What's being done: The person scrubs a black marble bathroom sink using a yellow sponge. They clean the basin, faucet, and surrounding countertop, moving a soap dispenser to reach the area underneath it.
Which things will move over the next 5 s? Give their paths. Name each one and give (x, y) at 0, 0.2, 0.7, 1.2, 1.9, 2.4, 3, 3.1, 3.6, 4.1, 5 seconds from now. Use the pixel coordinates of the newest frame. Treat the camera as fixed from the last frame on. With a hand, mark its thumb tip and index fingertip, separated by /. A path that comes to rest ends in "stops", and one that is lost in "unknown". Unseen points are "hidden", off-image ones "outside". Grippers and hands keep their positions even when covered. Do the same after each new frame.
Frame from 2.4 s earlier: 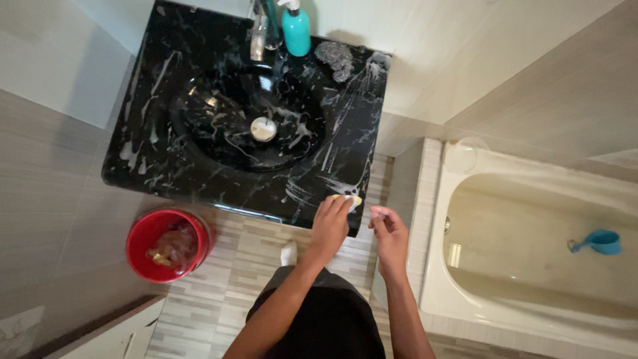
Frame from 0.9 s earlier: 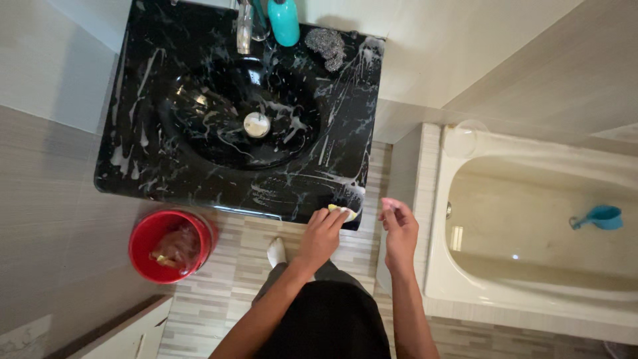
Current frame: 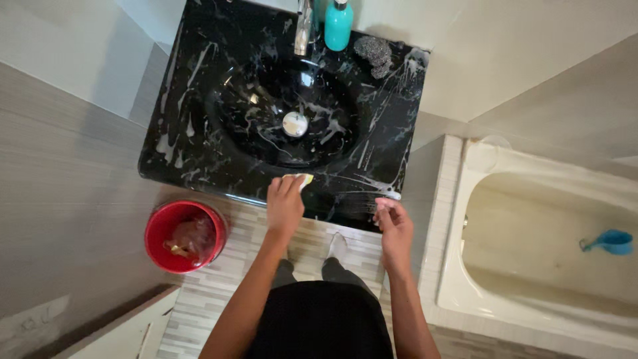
yellow sponge: (302, 181) (328, 187) (369, 216) (390, 225) (388, 194) (370, 192) (362, 189) (373, 181) (303, 195) (346, 199) (365, 164)
left hand: (298, 191)/(304, 177) (321, 200)/(329, 184) (366, 226)/(372, 209) (388, 232)/(383, 216) (341, 204)/(339, 203) (324, 198)/(323, 199) (296, 195)/(296, 195) (293, 195)/(294, 195) (273, 197)/(277, 194) (295, 199)/(295, 198) (344, 152)/(345, 150)
right hand: (381, 207)/(377, 202) (375, 211)/(373, 206) (373, 228)/(378, 215) (399, 230)/(403, 216) (388, 208)/(387, 189) (374, 205)/(369, 191) (366, 201)/(361, 190) (373, 187)/(372, 179) (307, 209)/(303, 193) (348, 209)/(347, 200) (370, 178)/(365, 165)

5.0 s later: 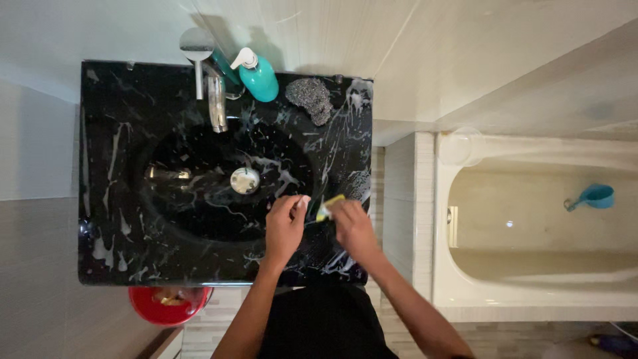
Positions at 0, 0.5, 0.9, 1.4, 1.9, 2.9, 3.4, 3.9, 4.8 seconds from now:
yellow sponge: (330, 206) (349, 152) (330, 187) (319, 202) (354, 219) (348, 263) (351, 235) (268, 253) (272, 252)
left hand: (305, 201)/(305, 197) (301, 194)/(301, 190) (300, 194)/(301, 189) (282, 213)/(282, 209) (267, 239)/(268, 235) (257, 284)/(260, 278) (262, 286)/(265, 278) (236, 282)/(239, 274) (173, 268)/(176, 263)
right hand: (338, 219)/(330, 208) (355, 157)/(350, 150) (339, 197)/(331, 187) (328, 214)/(320, 205) (359, 227)/(356, 217) (349, 272)/(348, 266) (353, 243)/(352, 235) (274, 260)/(268, 252) (274, 261)/(272, 253)

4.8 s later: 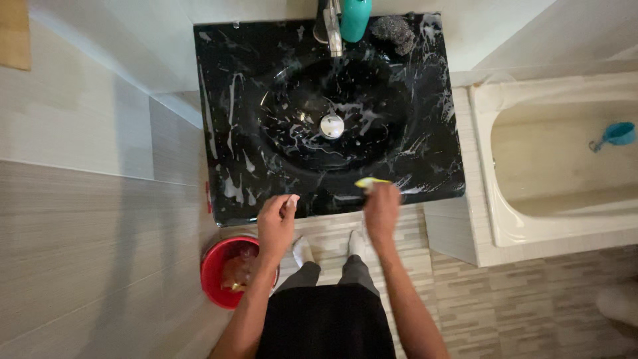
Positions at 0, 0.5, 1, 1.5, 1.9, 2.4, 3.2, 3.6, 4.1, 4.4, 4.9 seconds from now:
yellow sponge: (371, 183) (309, 184) (384, 191) (426, 193) (373, 183) (431, 170) (393, 157) (298, 186) (302, 166) (266, 173) (229, 188)
left hand: (295, 199)/(294, 197) (287, 198)/(288, 193) (290, 198)/(292, 195) (317, 200)/(318, 195) (339, 199)/(340, 195) (359, 200)/(358, 196) (316, 202)/(314, 198) (270, 200)/(270, 194) (238, 202)/(238, 197) (218, 199)/(219, 194) (204, 199)/(203, 193)
right hand: (373, 192)/(372, 184) (315, 197)/(312, 184) (386, 195)/(387, 190) (422, 199)/(423, 190) (377, 196)/(373, 181) (434, 179)/(429, 167) (398, 166)/(393, 155) (304, 196)/(296, 184) (307, 177)/(300, 168) (271, 181)/(264, 171) (239, 194)/(228, 184)

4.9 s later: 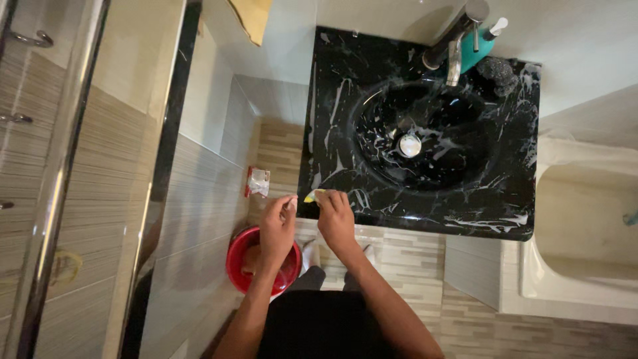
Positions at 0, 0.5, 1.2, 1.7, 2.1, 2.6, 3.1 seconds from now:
yellow sponge: (315, 196) (316, 198) (371, 199) (345, 166) (392, 203) (411, 202) (437, 206)
left hand: (294, 203)/(294, 196) (294, 206)/(294, 200) (310, 205)/(310, 198) (315, 206)/(315, 200) (322, 216)/(323, 210) (345, 223)/(344, 216) (387, 217)/(384, 213)
right hand: (322, 205)/(317, 193) (322, 210)/(314, 196) (376, 208)/(372, 200) (352, 176)/(348, 166) (395, 212)/(394, 203) (416, 213)/(415, 204) (439, 215)/(439, 206)

